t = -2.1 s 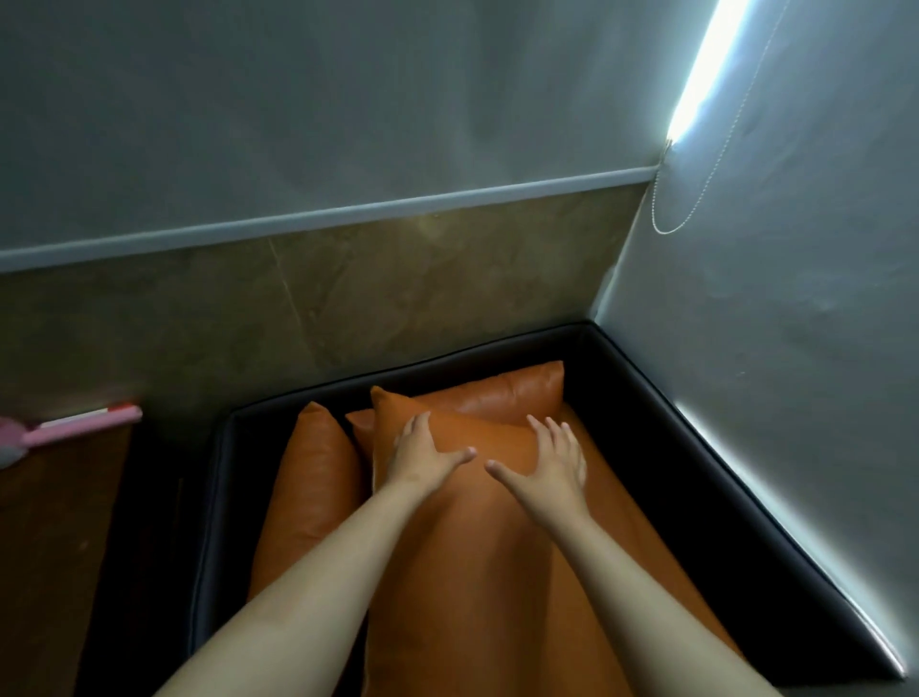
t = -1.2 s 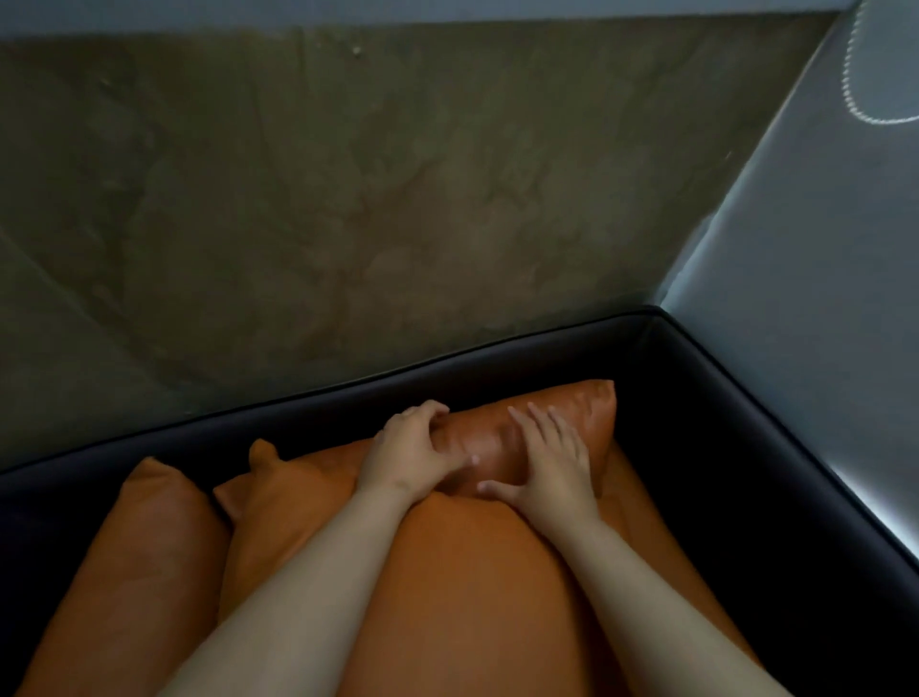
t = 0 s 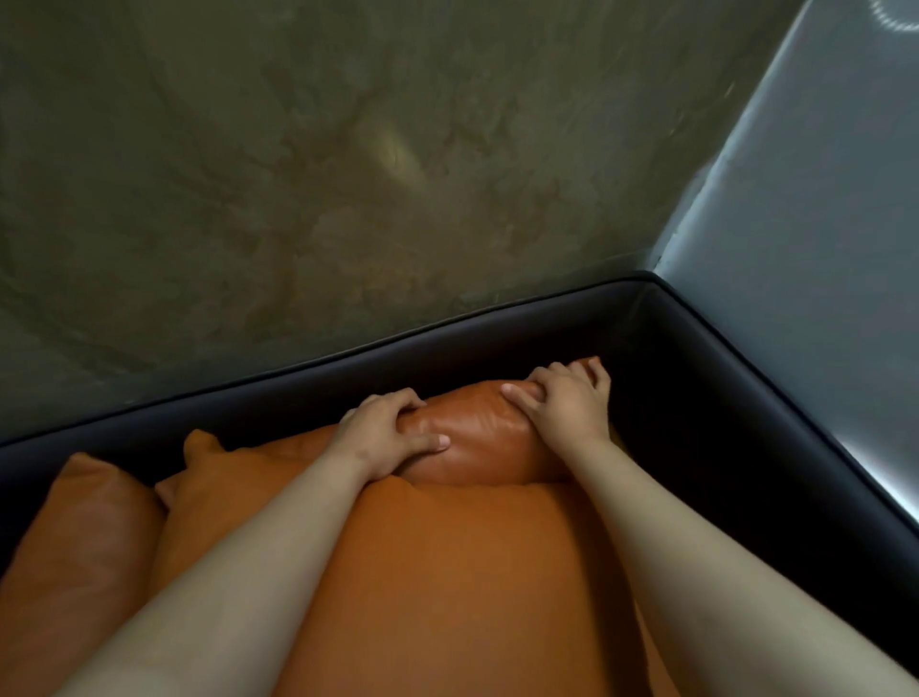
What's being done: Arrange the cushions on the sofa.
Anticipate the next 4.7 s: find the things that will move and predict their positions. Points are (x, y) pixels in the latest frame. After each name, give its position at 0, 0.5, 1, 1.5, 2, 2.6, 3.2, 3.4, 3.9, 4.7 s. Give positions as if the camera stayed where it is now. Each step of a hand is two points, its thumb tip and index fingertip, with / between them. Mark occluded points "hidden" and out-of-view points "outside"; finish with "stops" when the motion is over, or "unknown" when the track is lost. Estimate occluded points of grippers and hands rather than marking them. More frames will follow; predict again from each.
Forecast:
small glossy brown leather cushion: (445, 421) (458, 441) (475, 462) (507, 479) (607, 477) (560, 457) (570, 453) (575, 453) (737, 483) outside
left hand: (447, 441)/(428, 407) (453, 425)/(440, 423) (457, 445)/(431, 414) (496, 518)/(469, 404) (567, 492)/(540, 396) (505, 406)/(463, 375) (485, 411)/(430, 386) (486, 415)/(430, 390) (545, 422)/(503, 401) (789, 494)/(652, 422)
right hand: (504, 376)/(523, 380) (537, 391)/(543, 405) (573, 428)/(576, 442) (626, 469)/(631, 488) (757, 478)/(760, 507) (698, 434)/(717, 421) (830, 385)/(872, 364) (837, 409)/(783, 400) outside unknown

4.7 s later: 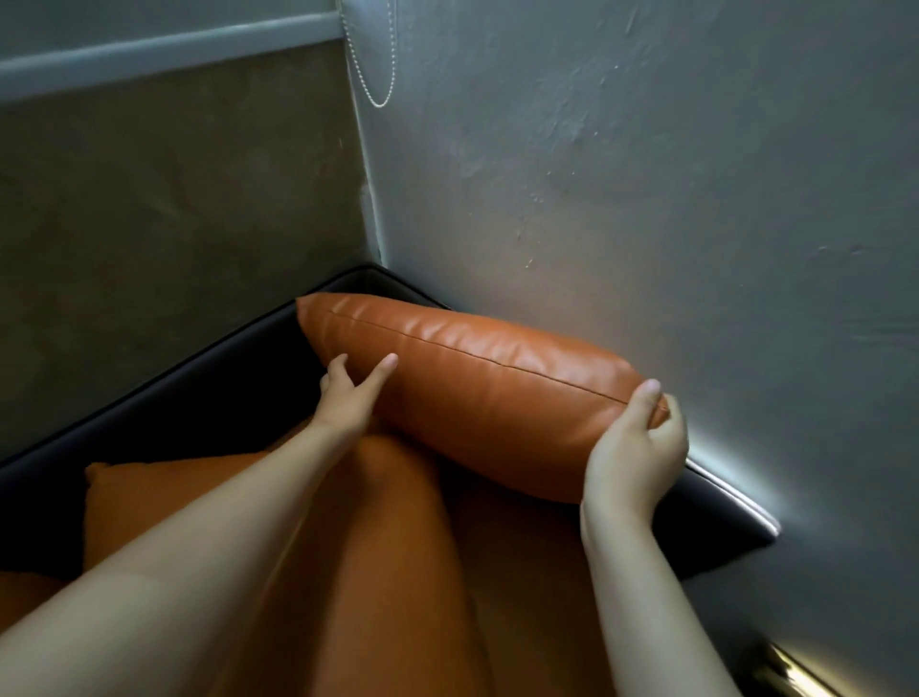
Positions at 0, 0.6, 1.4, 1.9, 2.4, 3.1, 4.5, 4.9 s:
small glossy brown leather cushion: (474, 385) (510, 432) (505, 423) (527, 450) (593, 535) (564, 513) (603, 525) (603, 525)
left hand: (388, 352)/(341, 348) (463, 384)/(397, 341) (510, 431)/(421, 442) (554, 463)/(483, 506) (606, 530)/(545, 576) (590, 537)/(536, 566) outside outside
right hand: (662, 385)/(625, 406) (730, 516)/(696, 518) (513, 499)/(588, 433) (556, 528)/(608, 469) (627, 592)/(663, 523) (600, 552)/(628, 491) outside outside

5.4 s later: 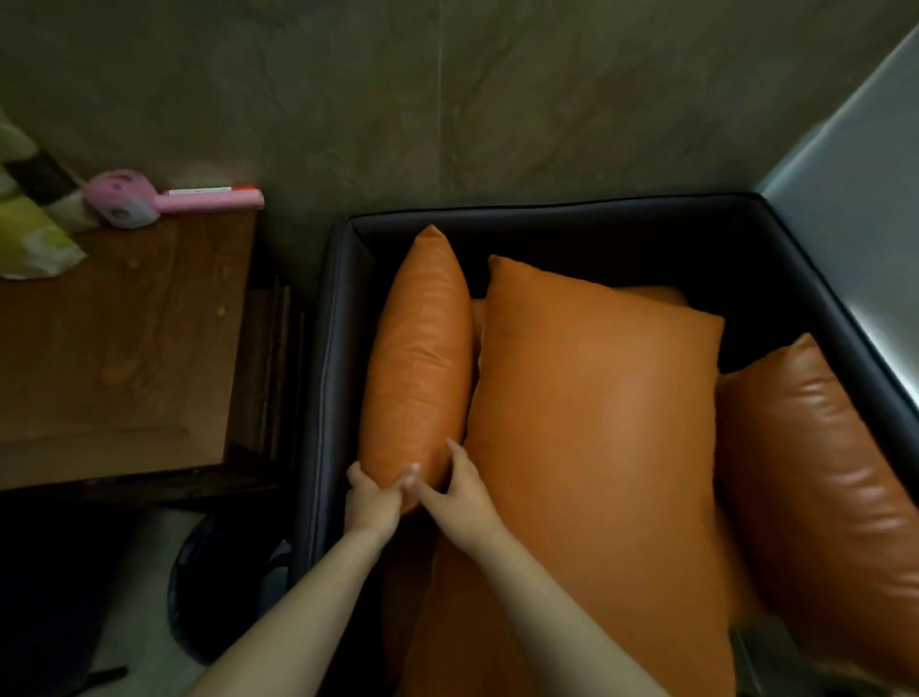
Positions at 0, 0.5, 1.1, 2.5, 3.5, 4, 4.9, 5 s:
small orange leather cushion: (418, 366) (416, 377) (414, 391) (407, 533) (484, 395) stops
large orange leather cushion: (589, 496) (589, 496) (589, 496) (589, 496) (554, 467) (516, 463) (567, 502) (585, 510)
left hand: (417, 463)/(361, 459) (415, 444)/(367, 464) (409, 475)/(378, 490) (477, 638)/(401, 603) (776, 547)/(749, 515) (745, 541)/(707, 510) (776, 525)/(751, 513) (807, 514)/(780, 504)
right hand: (405, 477)/(449, 437) (418, 447)/(458, 430) (411, 485)/(445, 451) outside/(544, 651) (790, 607)/(780, 603) (775, 605)/(730, 612) (843, 626)/(841, 671) (872, 620)/(865, 662)

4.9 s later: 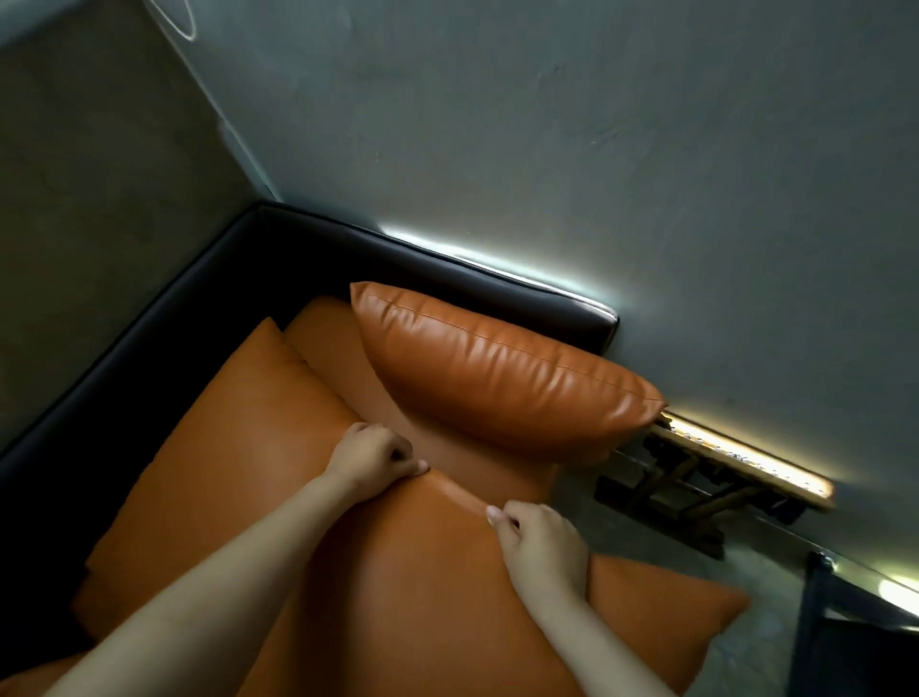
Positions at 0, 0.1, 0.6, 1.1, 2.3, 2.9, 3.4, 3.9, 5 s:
large orange leather cushion: (359, 568) (366, 564) (390, 545) (392, 520) (383, 531) (305, 479) (74, 445) outside (178, 415)
left hand: (428, 458)/(404, 471) (414, 444)/(391, 460) (360, 473)/(350, 479) (322, 422)/(319, 393) (254, 415)/(244, 433) outside outside outside outside
right hand: (493, 497)/(512, 534) (477, 493)/(495, 529) (451, 495)/(467, 499) (476, 444)/(494, 412) (516, 451)/(527, 476) (437, 326)/(479, 366) (92, 89)/(176, 136) outside (169, 239)/(195, 248)

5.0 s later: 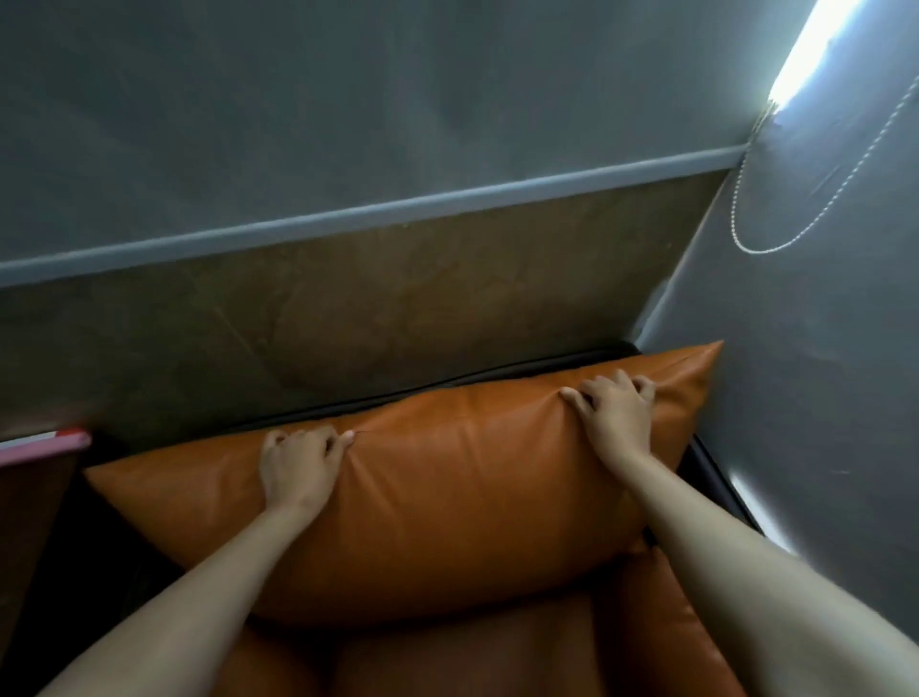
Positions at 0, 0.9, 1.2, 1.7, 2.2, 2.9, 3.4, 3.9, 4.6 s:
small orange leather cushion: (261, 668) (261, 668) (261, 668) (261, 668) (261, 668) (261, 668) (261, 668) (261, 668) outside
large orange leather cushion: (445, 503) (443, 489) (443, 488) (436, 493) (427, 495) (424, 494) (433, 489) stops
left hand: (348, 428)/(333, 456) (367, 414)/(340, 399) (368, 420)/(339, 406) (308, 426)/(274, 403) (303, 446)/(259, 436) (318, 507)/(271, 468) (310, 496)/(264, 441) (240, 664)/(195, 595) outside
right hand: (570, 385)/(578, 401) (537, 374)/(551, 350) (538, 382)/(552, 357) (591, 442)/(657, 432) (564, 420)/(631, 414) (512, 454)/(597, 458) (507, 464)/(589, 463) (324, 641)/(405, 579) outside

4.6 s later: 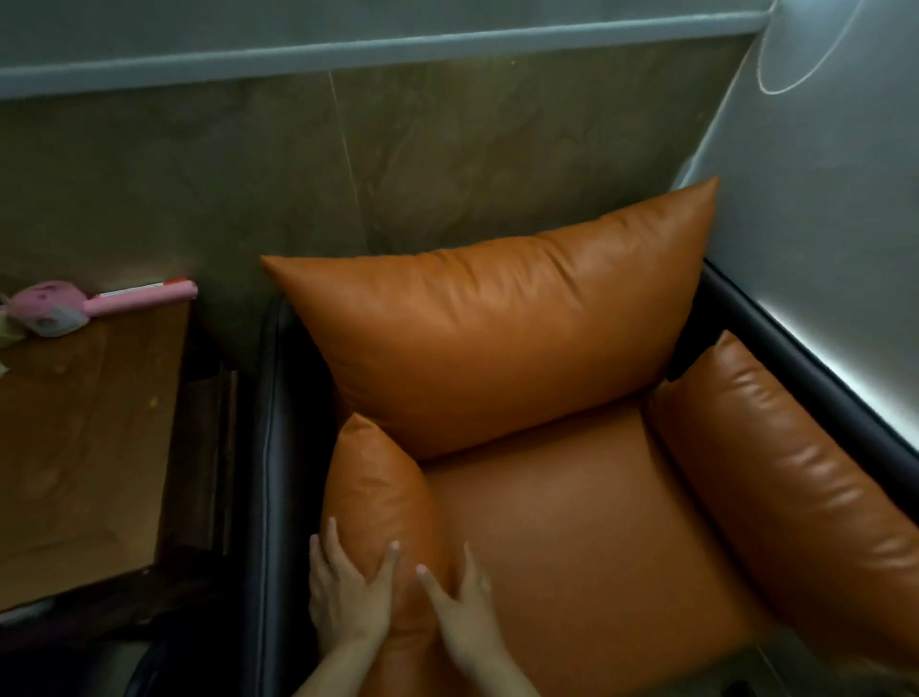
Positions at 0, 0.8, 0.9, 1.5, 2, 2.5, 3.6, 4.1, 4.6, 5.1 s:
small glossy brown leather cushion: (797, 496) (797, 496) (797, 496) (797, 496) (797, 496) (807, 490) (797, 443) (826, 456) (825, 448) (812, 418)
small orange leather cushion: (391, 568) (393, 595) (393, 592) (393, 581) (334, 511) stops
left hand: (394, 541)/(326, 517) (396, 541)/(318, 539) (393, 534)/(321, 534) (391, 494)/(326, 468) (588, 456)/(536, 423) (837, 497)/(728, 485) (782, 459)/(695, 440) (813, 495)/(727, 486) (766, 462)/(700, 457) (570, 360)/(537, 326)
right hand: (419, 564)/(469, 538) (405, 580)/(459, 568) (400, 572)/(454, 563) (401, 538)/(455, 529) (615, 491)/(665, 469) (840, 534)/outside (794, 482)/(859, 482) (821, 513)/(903, 492) (813, 508)/(876, 489) (602, 397)/(608, 348)

